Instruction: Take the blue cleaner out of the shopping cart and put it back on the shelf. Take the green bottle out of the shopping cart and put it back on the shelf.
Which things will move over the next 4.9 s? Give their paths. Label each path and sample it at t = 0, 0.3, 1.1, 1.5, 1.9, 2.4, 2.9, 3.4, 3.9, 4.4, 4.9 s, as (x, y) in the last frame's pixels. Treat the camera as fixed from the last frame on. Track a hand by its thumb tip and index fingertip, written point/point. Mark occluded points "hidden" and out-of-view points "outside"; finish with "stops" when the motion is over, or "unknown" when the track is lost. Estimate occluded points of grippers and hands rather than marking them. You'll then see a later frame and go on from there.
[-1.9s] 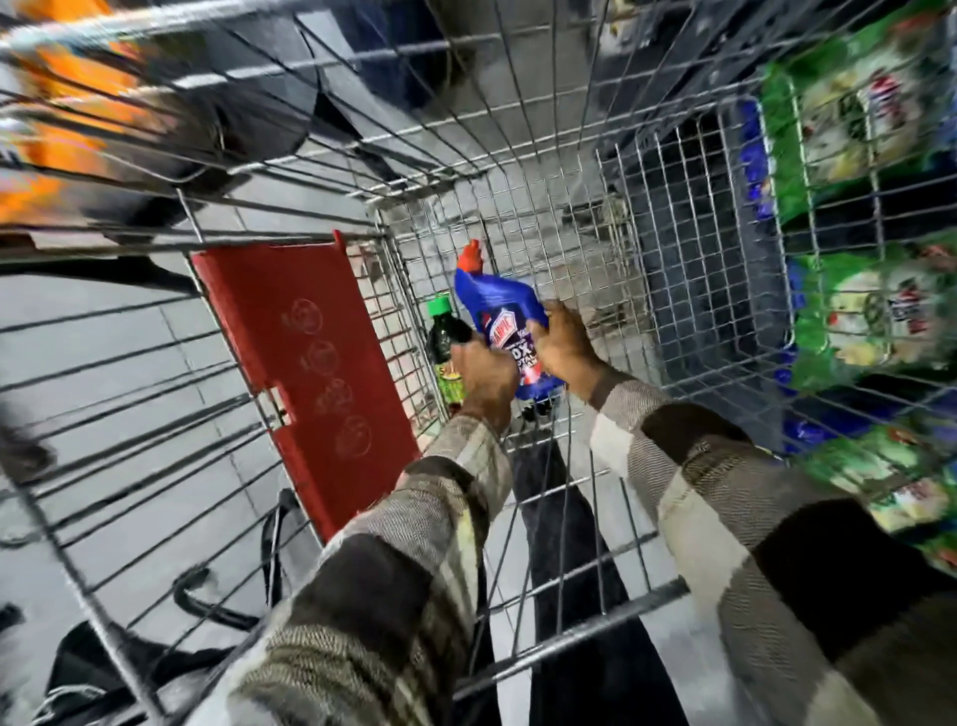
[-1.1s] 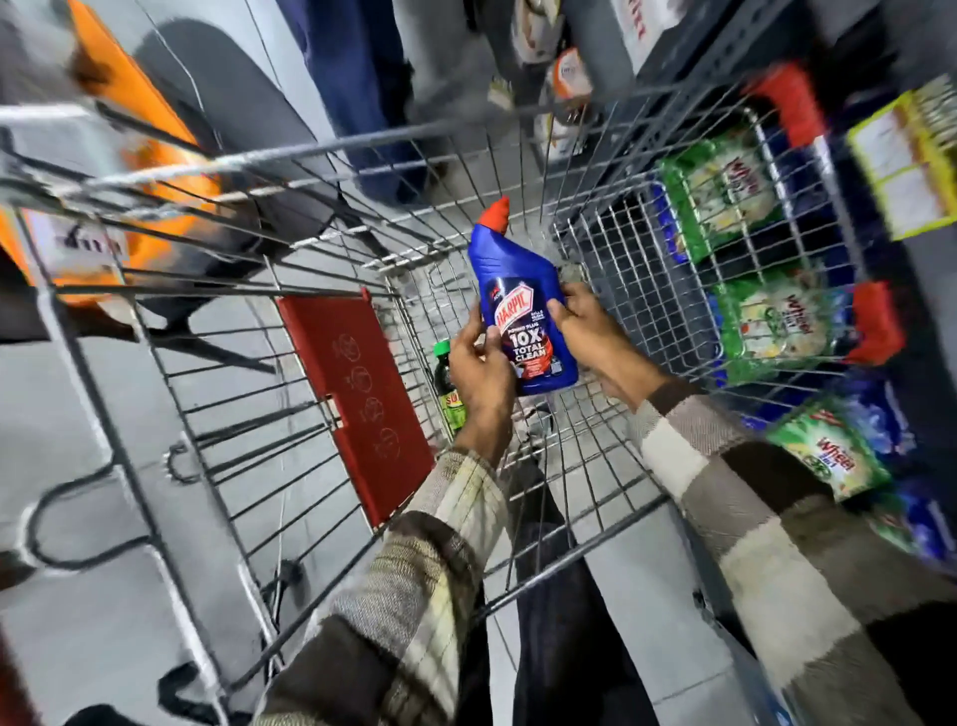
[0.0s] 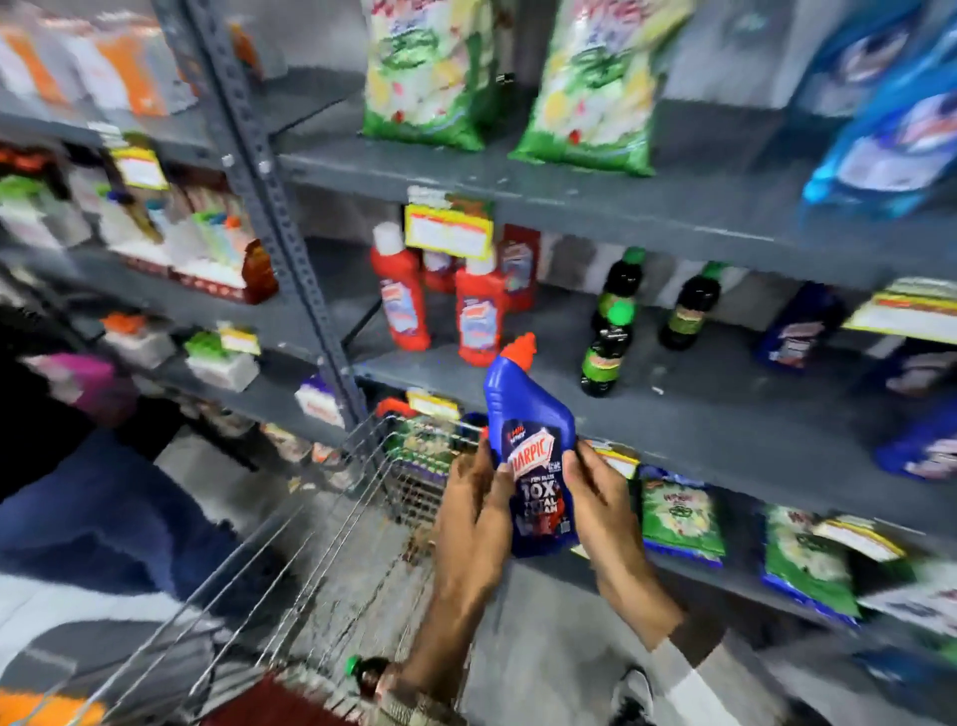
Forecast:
blue Harpic cleaner bottle: (532, 460) (712, 435) (822, 406) stops
dark green Sunny bottle: (371, 675) (371, 675) (371, 675) (371, 675) (371, 675) (371, 675) (371, 675) (382, 680) (364, 641) (272, 574) (301, 544)
left hand: (511, 465)/(520, 442) (712, 438)/(711, 426) (834, 405)/(813, 399) (820, 429)/(792, 390) (640, 417)/(606, 395) (344, 588)/(313, 588) (360, 661)/(365, 686) (390, 700)/(384, 695) (369, 666)/(352, 661) (274, 603)/(241, 588) (309, 584)/(256, 547)
right hand: (564, 449)/(548, 445) (747, 441)/(730, 432) (844, 422)/(842, 403) (834, 431)/(846, 417) (657, 423)/(682, 395) (379, 551)/(378, 508) (379, 657)/(370, 624) (403, 686)/(389, 655) (382, 660)/(369, 638) (295, 606)/(282, 540) (335, 591)/(323, 497)

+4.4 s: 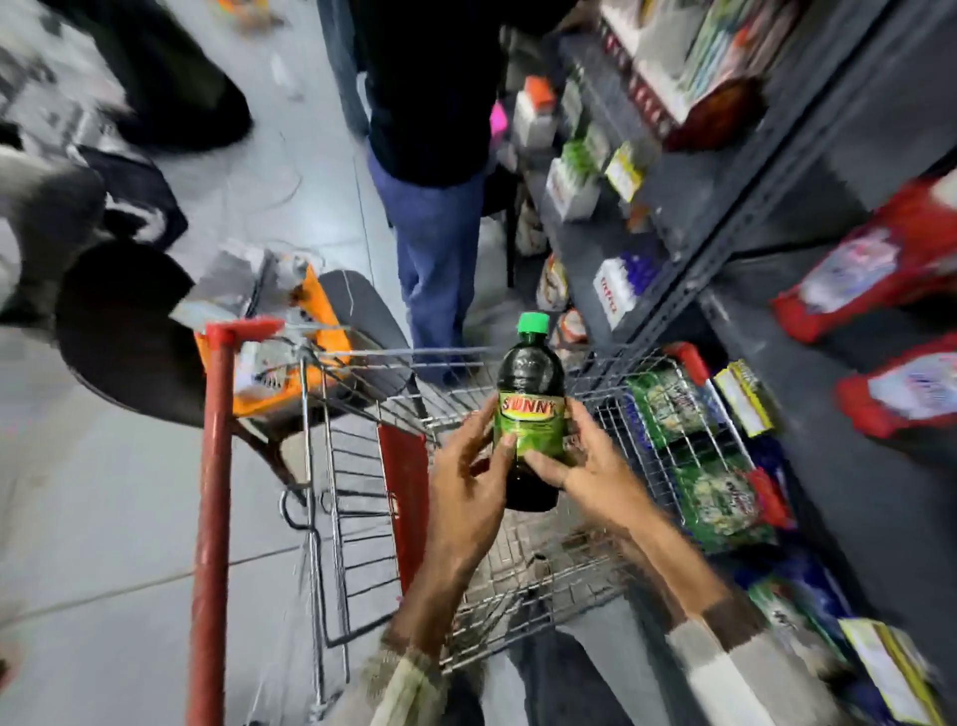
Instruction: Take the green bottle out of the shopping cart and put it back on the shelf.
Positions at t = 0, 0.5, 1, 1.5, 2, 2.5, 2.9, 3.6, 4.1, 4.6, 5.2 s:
dark green Sunny bottle: (531, 415) (735, 556) outside outside outside outside outside outside outside outside outside
left hand: (513, 439)/(498, 396) (620, 515)/(602, 420) (816, 579)/(854, 499) outside outside outside outside outside outside outside outside
right hand: (522, 457)/(550, 390) (623, 540)/(710, 446) (794, 601)/(889, 543) outside outside outside outside outside outside outside outside

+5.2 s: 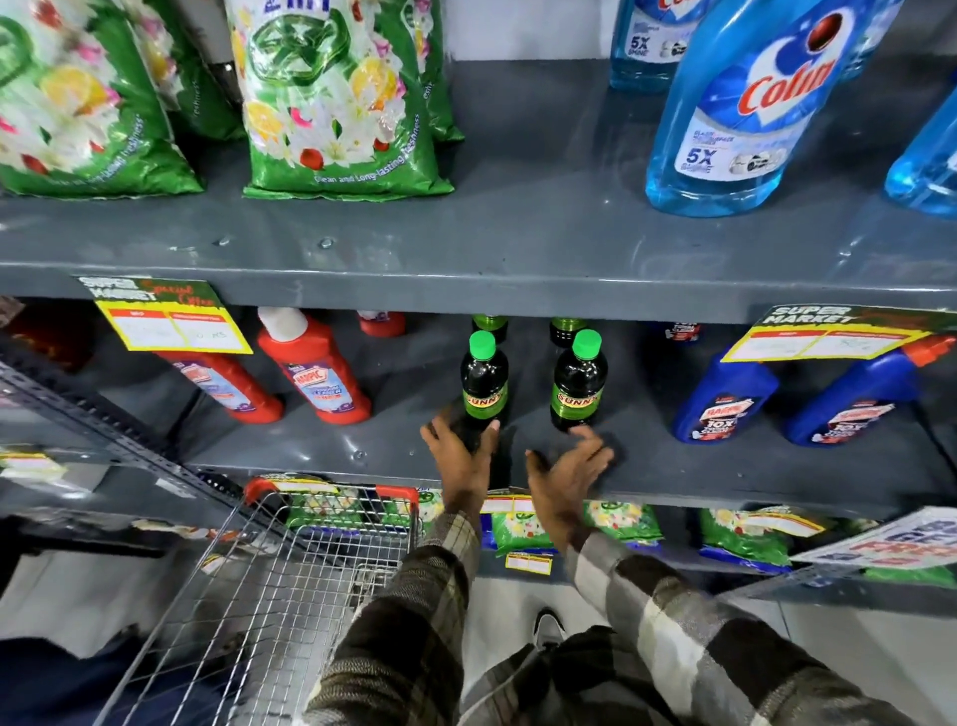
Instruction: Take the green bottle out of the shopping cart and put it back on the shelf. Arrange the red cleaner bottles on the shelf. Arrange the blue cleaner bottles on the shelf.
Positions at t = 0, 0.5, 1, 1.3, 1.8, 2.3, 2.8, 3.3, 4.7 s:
red Harpic bottle with white cap: (221, 383) (221, 383) (222, 360) (223, 360) (208, 357) (200, 360) (193, 360) (186, 364) (348, 430)
red Harpic bottle with white cap: (314, 368) (314, 368) (338, 372) (342, 370) (347, 369) (352, 371) (355, 370) (357, 370) (348, 386)
left hand: (498, 427)/(458, 416) (277, 423)/(261, 438) (287, 411)/(222, 416) (279, 410)/(221, 412) (273, 410)/(215, 408) (273, 411)/(213, 408) (272, 412)/(213, 409) (275, 415)/(211, 411) (769, 455)/(689, 430)
right hand: (529, 455)/(571, 432) (348, 460)/(373, 414) (335, 424)/(370, 398) (337, 420)/(369, 405) (346, 419)/(377, 406) (354, 419)/(380, 400) (359, 418)/(382, 399) (364, 424)/(384, 395) (812, 459)/(861, 432)

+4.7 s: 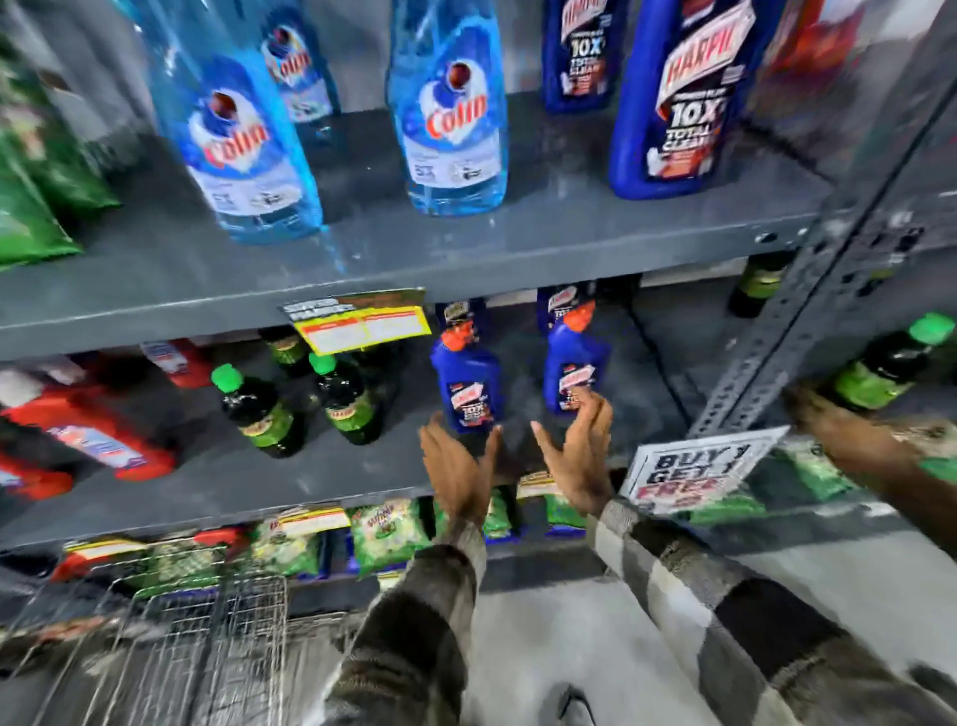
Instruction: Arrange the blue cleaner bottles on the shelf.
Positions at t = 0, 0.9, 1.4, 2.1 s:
left hand: (499, 429)/(443, 421) (511, 408)/(447, 426) stops
right hand: (536, 426)/(576, 395) (537, 401)/(603, 386) (545, 402)/(610, 386) (546, 403)/(609, 387)

